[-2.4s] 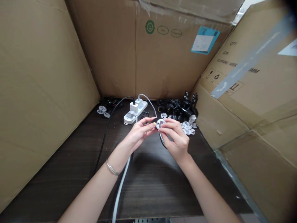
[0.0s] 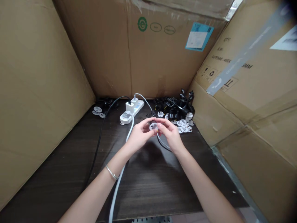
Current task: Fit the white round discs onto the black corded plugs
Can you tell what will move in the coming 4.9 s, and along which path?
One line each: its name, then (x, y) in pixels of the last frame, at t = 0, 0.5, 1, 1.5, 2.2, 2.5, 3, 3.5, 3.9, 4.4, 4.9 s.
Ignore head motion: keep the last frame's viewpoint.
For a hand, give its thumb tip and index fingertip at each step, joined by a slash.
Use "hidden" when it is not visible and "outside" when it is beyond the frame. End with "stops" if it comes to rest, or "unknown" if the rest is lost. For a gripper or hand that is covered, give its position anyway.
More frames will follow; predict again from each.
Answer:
left hand: (159, 131)/(157, 119) (156, 125)/(154, 124) (154, 123)/(154, 122) (154, 124)/(153, 122) (154, 125)/(154, 122) (155, 128)/(156, 121) (158, 132)/(153, 125) (160, 131)/(155, 126) (156, 126)/(155, 123) (155, 125)/(155, 121) (153, 125)/(154, 121)

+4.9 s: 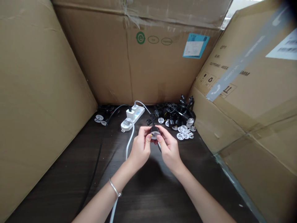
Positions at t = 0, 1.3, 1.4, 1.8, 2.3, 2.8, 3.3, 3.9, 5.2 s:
black corded plug with white disc: (155, 132) (155, 132) (154, 133) (156, 133) (153, 133) (153, 132) (128, 119) (89, 112) (91, 117)
left hand: (152, 134)/(153, 130) (152, 135)/(154, 126) (152, 136)/(154, 128) (155, 136)/(156, 128) (152, 132)/(155, 126) (151, 133)/(155, 126) (127, 123)/(124, 113) (94, 112)/(89, 111) (178, 112)/(186, 109)
right hand: (159, 135)/(155, 126) (159, 135)/(154, 129) (159, 135)/(154, 130) (160, 133)/(156, 127) (157, 135)/(154, 125) (157, 135)/(153, 128) (154, 140)/(154, 126) (159, 137)/(157, 126) (164, 133)/(160, 131)

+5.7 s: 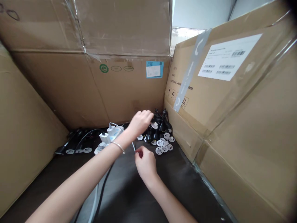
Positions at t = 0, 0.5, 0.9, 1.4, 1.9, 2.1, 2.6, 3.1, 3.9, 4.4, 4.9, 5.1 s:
black corded plug with white disc: (152, 120) (119, 144) (120, 156) (123, 157) (125, 160) (125, 160) (126, 160) (127, 160) (126, 160) (123, 159) (126, 159) (124, 161)
left hand: (151, 121)/(152, 117) (119, 148)/(115, 138) (118, 161)/(117, 149) (121, 163)/(120, 151) (122, 165)/(124, 152) (123, 166)/(124, 152) (123, 166)/(125, 152) (125, 166)/(127, 154) (122, 168)/(127, 158) (121, 169)/(124, 158) (123, 167)/(125, 153) (119, 163)/(124, 157)
right hand: (138, 153)/(135, 154) (140, 146)/(139, 144) (126, 166)/(127, 149) (131, 154)/(131, 150) (130, 156)/(130, 153) (130, 157)/(131, 150) (128, 160)/(133, 157) (128, 160)/(134, 155) (127, 158)/(126, 156) (122, 164)/(122, 159) (122, 163)/(123, 153) (121, 165)/(122, 154)

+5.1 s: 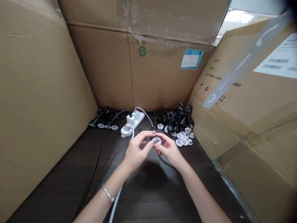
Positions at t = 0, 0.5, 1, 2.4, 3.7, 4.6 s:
left hand: (153, 142)/(157, 137) (150, 139)/(152, 138) (149, 134)/(154, 132) (160, 147)/(162, 140) (154, 140)/(158, 136) (158, 143)/(158, 136)
right hand: (154, 144)/(152, 135) (151, 146)/(151, 135) (151, 147)/(152, 131) (150, 149)/(149, 137) (152, 147)/(151, 135) (156, 138)/(150, 138)

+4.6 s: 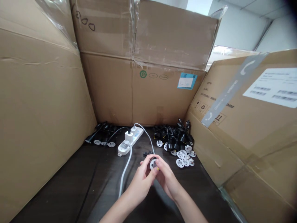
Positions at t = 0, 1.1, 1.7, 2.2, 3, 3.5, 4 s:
right hand: (156, 160)/(149, 159) (158, 159)/(149, 159) (159, 158)/(149, 156) (157, 158)/(148, 156) (157, 159)/(149, 155) (158, 161)/(151, 157) (161, 159)/(152, 153)

